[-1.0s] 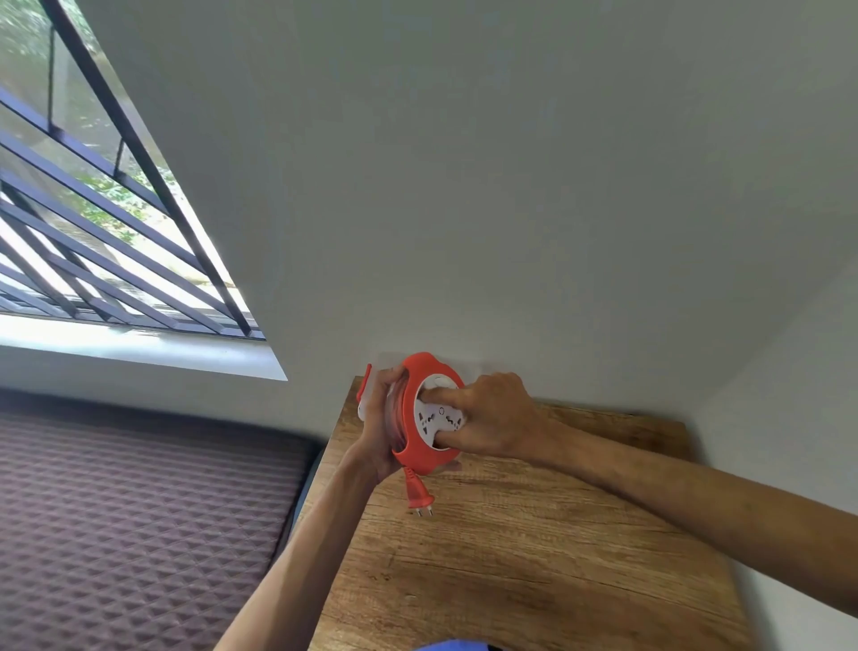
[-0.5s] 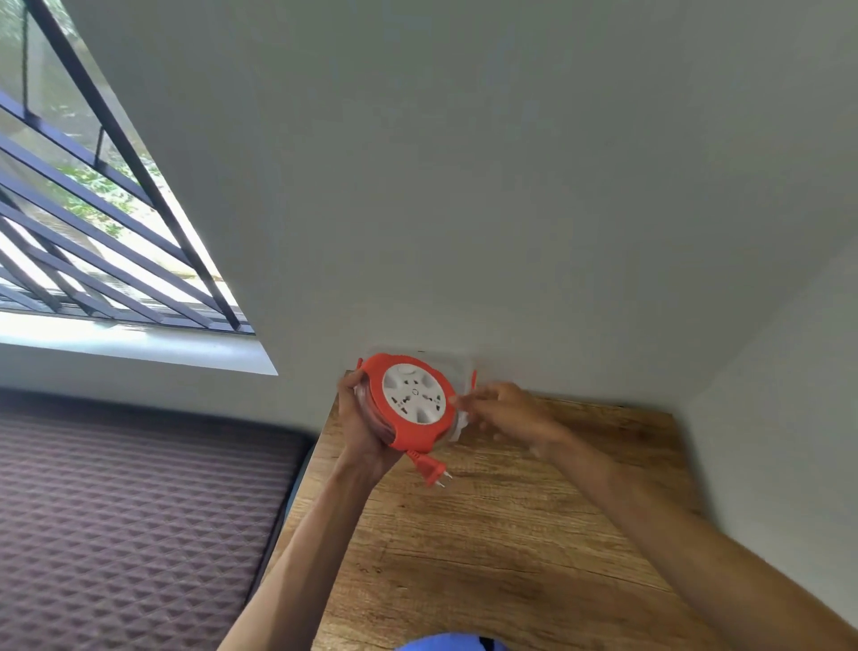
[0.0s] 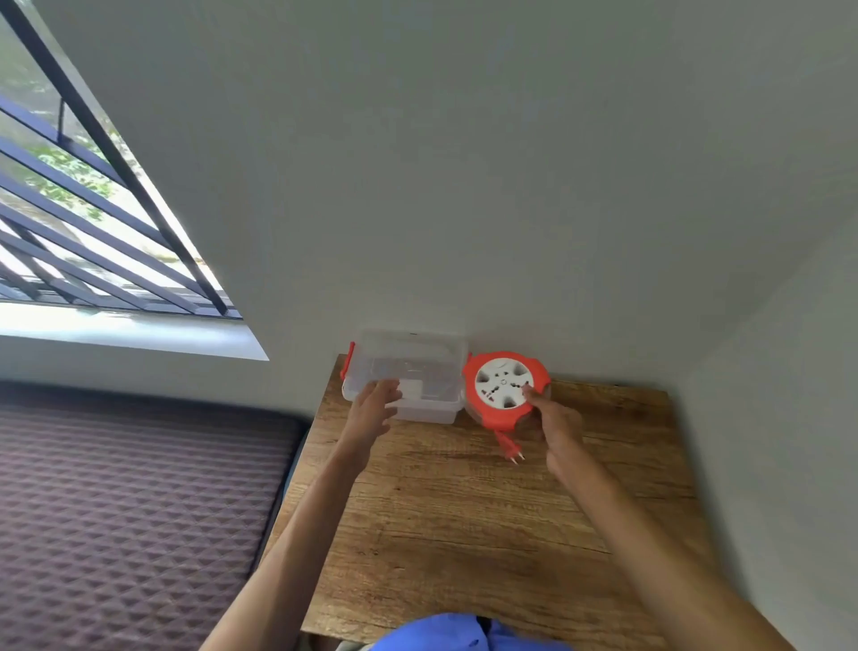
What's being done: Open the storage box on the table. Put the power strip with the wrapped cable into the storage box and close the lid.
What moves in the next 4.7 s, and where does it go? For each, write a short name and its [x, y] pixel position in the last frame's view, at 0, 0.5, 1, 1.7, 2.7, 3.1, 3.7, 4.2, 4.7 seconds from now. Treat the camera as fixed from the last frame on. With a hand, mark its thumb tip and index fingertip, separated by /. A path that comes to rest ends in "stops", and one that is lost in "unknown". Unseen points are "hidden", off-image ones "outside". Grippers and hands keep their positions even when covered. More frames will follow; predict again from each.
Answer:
red and white round power strip reel: [505, 388] [530, 409] [528, 404] [528, 404] [528, 404] [527, 397] [508, 314] [407, 365] [407, 367]
clear plastic box lid: [408, 365] [408, 365] [408, 365] [410, 338] [379, 356] [319, 348] [313, 343] [285, 361] [380, 351]
left hand: [392, 381]/[400, 384] [372, 397]/[372, 399] [349, 359]/[341, 367] [362, 355]/[357, 361] [327, 365]/[324, 370] [301, 380]/[326, 383] [314, 375]/[339, 382] [320, 389]/[324, 383] [333, 366]/[346, 370]
right hand: [519, 391]/[524, 403] [539, 415]/[546, 424] [459, 369]/[459, 380] [477, 373]/[467, 379] [504, 403]/[542, 410] [514, 401]/[537, 407] [517, 313]/[538, 294] [409, 354]/[413, 334] [462, 353]/[478, 345]

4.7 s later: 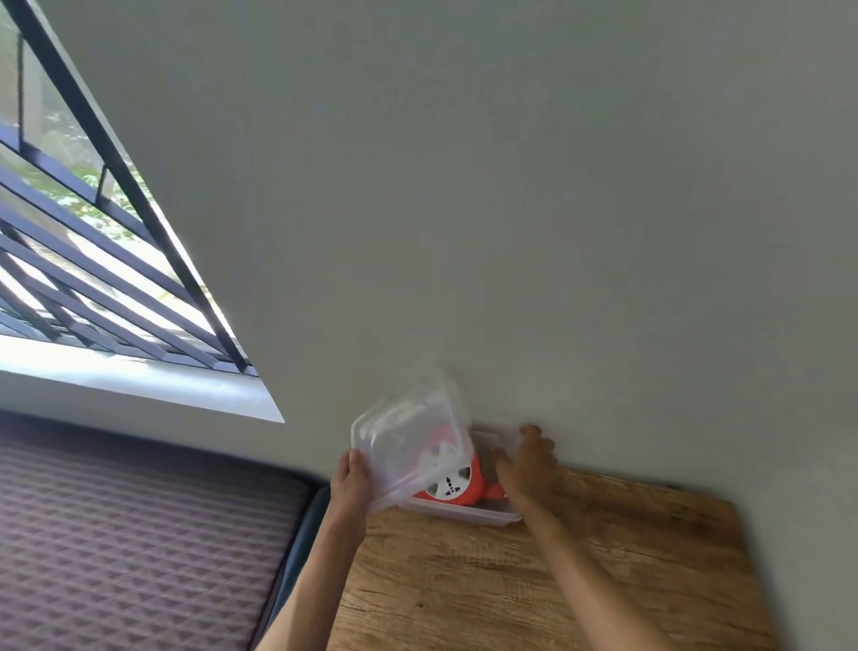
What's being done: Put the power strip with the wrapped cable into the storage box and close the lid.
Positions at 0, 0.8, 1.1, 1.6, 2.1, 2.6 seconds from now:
clear plastic box lid: [412, 440] [456, 463] stops
left hand: [358, 452]/[370, 454] [401, 435]/[396, 439] [403, 434]/[421, 456] [400, 433]/[396, 441] [397, 438]/[395, 442] [414, 383]/[402, 348]
right hand: [502, 447]/[521, 437] [503, 452]/[497, 463] [494, 463]/[500, 464] [512, 467]/[514, 472] [511, 461]/[522, 460] [557, 348]/[556, 349]

